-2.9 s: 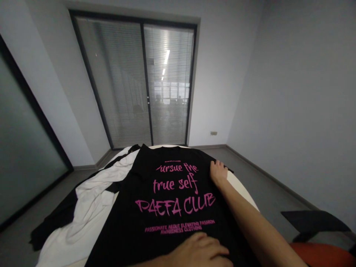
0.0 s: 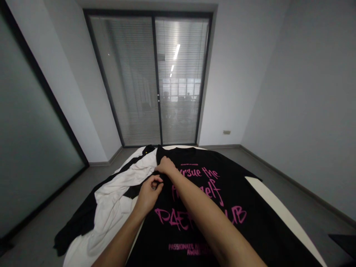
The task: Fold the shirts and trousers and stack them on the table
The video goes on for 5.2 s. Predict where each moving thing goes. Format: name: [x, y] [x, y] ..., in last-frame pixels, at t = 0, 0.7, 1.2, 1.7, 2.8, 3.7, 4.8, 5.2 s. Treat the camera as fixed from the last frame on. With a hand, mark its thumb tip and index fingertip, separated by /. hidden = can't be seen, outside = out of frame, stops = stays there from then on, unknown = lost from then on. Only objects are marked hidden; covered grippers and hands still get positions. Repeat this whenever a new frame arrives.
black T-shirt with pink lettering: [194, 207] [199, 208] [203, 210] [210, 215] [212, 217] [211, 211] [203, 198] [203, 198]
left hand: [162, 183]/[161, 182] [181, 202]/[183, 193] [197, 231]/[199, 213] outside [180, 204]/[180, 195] [182, 198]/[183, 189] [180, 196]/[182, 183] [180, 197]/[182, 183]
right hand: [156, 169]/[162, 159] [176, 161]/[175, 158] [183, 168]/[189, 157] [197, 181]/[191, 172] [202, 205]/[196, 202] [191, 181]/[189, 180] [177, 155]/[173, 153] [177, 154]/[177, 150]

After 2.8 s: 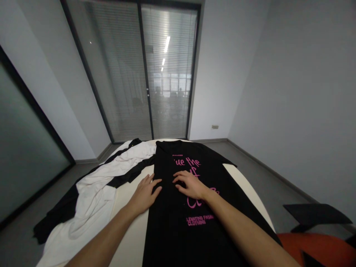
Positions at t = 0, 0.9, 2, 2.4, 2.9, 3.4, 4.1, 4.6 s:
black T-shirt with pink lettering: [189, 197] [188, 191] [183, 180] [182, 180] [184, 183] [188, 188] stops
left hand: [160, 187]/[161, 180] [161, 182]/[163, 175] [160, 181]/[163, 170] [161, 181]/[163, 170] [163, 184]/[165, 171] [164, 185]/[166, 173] [166, 185]/[167, 173] unknown
right hand: [178, 186]/[173, 184] [171, 167]/[170, 166] [162, 146]/[159, 145] [161, 145]/[162, 141] [161, 151]/[163, 148] [192, 154]/[195, 149] [210, 157]/[212, 154] [228, 159]/[225, 153]

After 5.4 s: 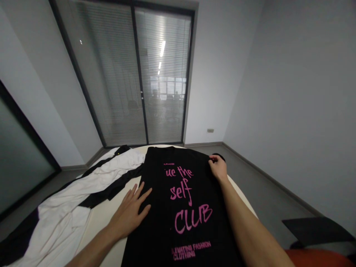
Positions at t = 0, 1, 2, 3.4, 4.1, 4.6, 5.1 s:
left hand: [149, 205]/[152, 189] [148, 205]/[151, 189] [156, 255]/[172, 221] [169, 199]/[166, 183] stops
right hand: [210, 161]/[209, 157] [186, 176]/[186, 165] [186, 176]/[187, 167] [187, 173]/[187, 167] [188, 171]/[187, 167] [208, 168]/[211, 170] [206, 167]/[206, 163]

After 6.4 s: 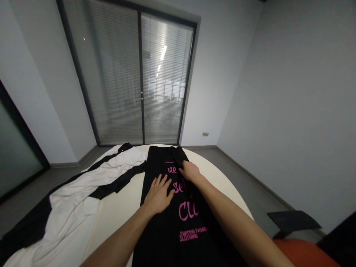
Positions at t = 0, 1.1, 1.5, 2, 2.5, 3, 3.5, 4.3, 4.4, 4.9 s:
right hand: [179, 170]/[182, 168] [193, 217]/[183, 190] [199, 229]/[180, 197] [205, 256]/[185, 229] [207, 256]/[181, 246] outside [199, 239]/[182, 227] [181, 216]/[177, 204] [181, 207]/[178, 199] [181, 199]/[178, 184]

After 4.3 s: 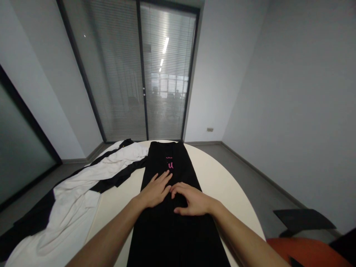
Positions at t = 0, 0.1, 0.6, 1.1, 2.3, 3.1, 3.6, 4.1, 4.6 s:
left hand: [171, 187]/[173, 176] [172, 188]/[174, 178] [174, 182]/[177, 173] [172, 181]/[174, 175] [175, 171]/[175, 168] [176, 183]/[176, 170] [169, 217]/[177, 192] [150, 190]/[153, 190] [134, 208]/[141, 201]
right hand: [177, 212]/[173, 200] [177, 203]/[174, 194] [179, 194]/[176, 180] [180, 190]/[178, 176] [182, 192]/[179, 176] [182, 193]/[179, 178] [182, 196]/[178, 181] [178, 223]/[170, 223] [197, 189]/[195, 188]

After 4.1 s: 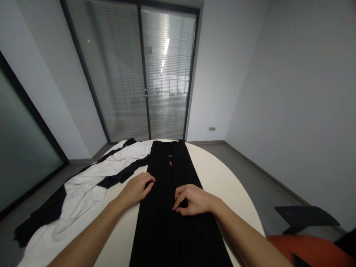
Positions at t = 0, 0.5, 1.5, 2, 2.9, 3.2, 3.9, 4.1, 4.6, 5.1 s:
black T-shirt with pink lettering: [174, 195] [174, 193] [175, 193] [175, 192] [174, 191] [174, 191] [173, 189] [173, 187] [173, 178] [172, 174]
left hand: [153, 184]/[155, 185] [138, 200]/[145, 195] [151, 191]/[149, 189] [149, 180]/[149, 171] [149, 177]/[147, 167] [145, 180]/[149, 175] [151, 193]/[152, 192] [152, 191]/[153, 193] [155, 205]/[164, 183] [155, 179]/[155, 179]
right hand: [178, 213]/[172, 213] [197, 184]/[195, 183] [200, 187]/[198, 184] [202, 174]/[201, 168] [195, 177]/[192, 166] [195, 179]/[191, 177] [180, 242]/[172, 227] [177, 223]/[169, 216] [177, 186]/[173, 178] [177, 181]/[175, 175]

